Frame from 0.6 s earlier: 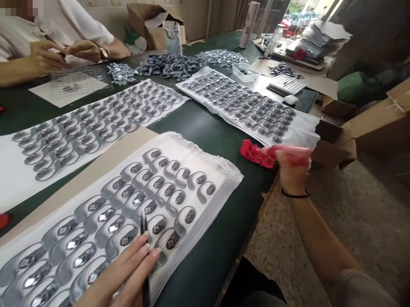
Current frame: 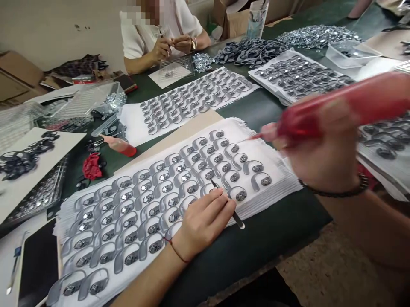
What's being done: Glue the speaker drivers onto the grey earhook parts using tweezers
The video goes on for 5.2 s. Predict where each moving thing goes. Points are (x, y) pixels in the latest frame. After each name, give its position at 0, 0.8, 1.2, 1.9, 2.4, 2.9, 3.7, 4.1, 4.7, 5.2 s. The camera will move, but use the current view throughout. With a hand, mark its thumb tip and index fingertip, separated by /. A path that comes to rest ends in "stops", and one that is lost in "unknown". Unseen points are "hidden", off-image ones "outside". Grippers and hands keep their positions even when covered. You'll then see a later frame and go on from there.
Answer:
red squeeze glue bottle: (340, 107) (223, 163) (220, 168) (217, 170) (219, 168) (218, 170) (220, 169) (222, 169) (222, 169) (219, 172)
metal tweezers: (228, 205) (227, 206) (229, 206) (229, 205) (229, 205) (228, 205) (228, 205) (223, 203) (193, 190) (192, 184)
left hand: (227, 207)/(235, 204) (229, 208)/(231, 205) (229, 208)/(232, 204) (230, 208)/(233, 205) (230, 208)/(232, 205) (229, 208)/(231, 205) (229, 207)/(231, 205) (223, 204)/(226, 200) (199, 184)/(203, 186) (198, 181)/(201, 183)
right hand: (317, 108)/(297, 127) (216, 172)/(222, 170) (211, 177)/(218, 177) (210, 177)/(216, 178) (211, 177)/(220, 174) (210, 178)/(217, 175) (212, 176)/(218, 176) (212, 177)/(217, 175) (212, 178)/(220, 178) (211, 182)/(219, 179)

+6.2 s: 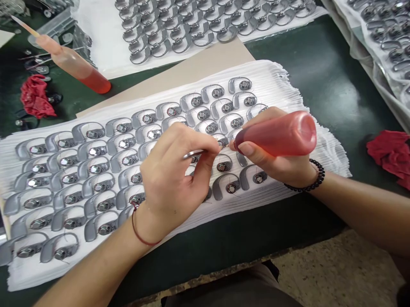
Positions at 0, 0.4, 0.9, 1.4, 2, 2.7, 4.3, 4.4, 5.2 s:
red squeeze glue bottle: (279, 135) (276, 135) (308, 110) outside (358, 72) (352, 73) stops
metal tweezers: (199, 152) (200, 153) (194, 154) (206, 152) (245, 200) (237, 188) (238, 183) (236, 183) (233, 189)
crumpled red cloth: (391, 153) (391, 153) (391, 153) (391, 153) (391, 153) (391, 153) outside outside (276, 125)
left hand: (212, 149)/(222, 155) (212, 149)/(222, 155) (210, 150)/(220, 155) (213, 152)/(223, 156) (237, 195)/(244, 197) (246, 199)/(244, 201) (240, 193)/(241, 196) (245, 196)/(241, 200) (243, 201)/(240, 204)
right hand: (235, 148)/(244, 152) (232, 150)/(239, 146) (270, 115)/(262, 115) outside (394, 71)/outside (217, 134)/(219, 137) outside unknown

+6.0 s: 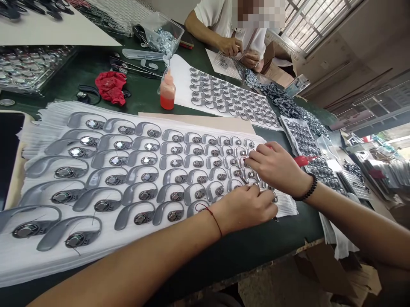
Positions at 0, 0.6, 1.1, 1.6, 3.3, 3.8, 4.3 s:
red squeeze glue bottle: (302, 160) (302, 160) (302, 160) (294, 154) (318, 204) hidden hidden
metal tweezers: (261, 200) (258, 197) (261, 193) (261, 184) (298, 172) (311, 175) (23, 300)
crumpled red cloth: (260, 160) (284, 172) (310, 183) (300, 183) stops
left hand: (268, 204)/(262, 209) (261, 201)/(259, 205) (265, 198)/(263, 201) (260, 185)/(273, 186) (305, 182)/(294, 179) (320, 182)/(304, 180) (45, 283)/(50, 257)
right hand: (252, 162)/(250, 165) (288, 165)/(279, 165) (309, 168)/(329, 157) (294, 153)/(307, 150) (314, 205)/(319, 198) unknown

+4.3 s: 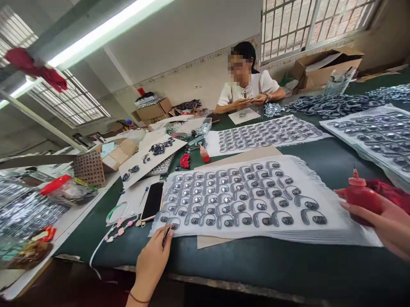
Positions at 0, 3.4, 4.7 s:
metal tweezers: (166, 236) (180, 230) (172, 260)
left hand: (170, 231)/(171, 227) (168, 230)/(177, 221) (168, 249)/(175, 238)

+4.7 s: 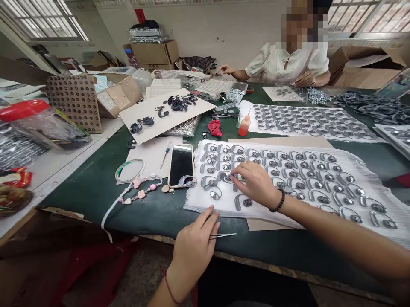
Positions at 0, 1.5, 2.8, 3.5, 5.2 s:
metal tweezers: (220, 235) (201, 229) (248, 206) (239, 206) (234, 215)
grey earhook part: hidden hidden hidden (301, 190) (316, 227)
left hand: (214, 224)/(218, 212) (197, 217)/(201, 207) (241, 201)/(247, 193) (233, 201)/(242, 194) (241, 205)/(237, 198)
right hand: (232, 176)/(233, 176) (204, 186)/(204, 179) (265, 181)/(267, 179) (300, 203)/(296, 203) (333, 238)/(323, 227)

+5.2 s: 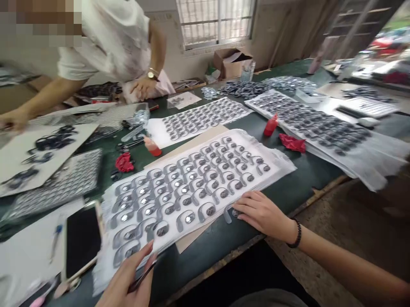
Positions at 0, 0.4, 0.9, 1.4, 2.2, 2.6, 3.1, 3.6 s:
metal tweezers: (145, 272) outside (164, 252) (159, 267) (128, 282) (163, 266) (176, 241) (199, 226)
grey earhook part: (232, 212) (238, 218) (172, 232) (177, 224) (149, 250) hidden hidden hidden
left hand: (152, 252)/(151, 243) outside/(88, 305) (165, 245)/(172, 230) (155, 258)/(159, 242) (122, 280)/(130, 256) (160, 256)/(162, 241) (164, 243)/(174, 226) (186, 230)/(199, 215)
right hand: (243, 214)/(236, 209) (248, 226)/(240, 217) (171, 234)/(164, 232) (183, 227)/(182, 225) (159, 246)/(161, 245) (207, 224)/(204, 217) (210, 211)/(206, 207) (214, 209)/(214, 210)

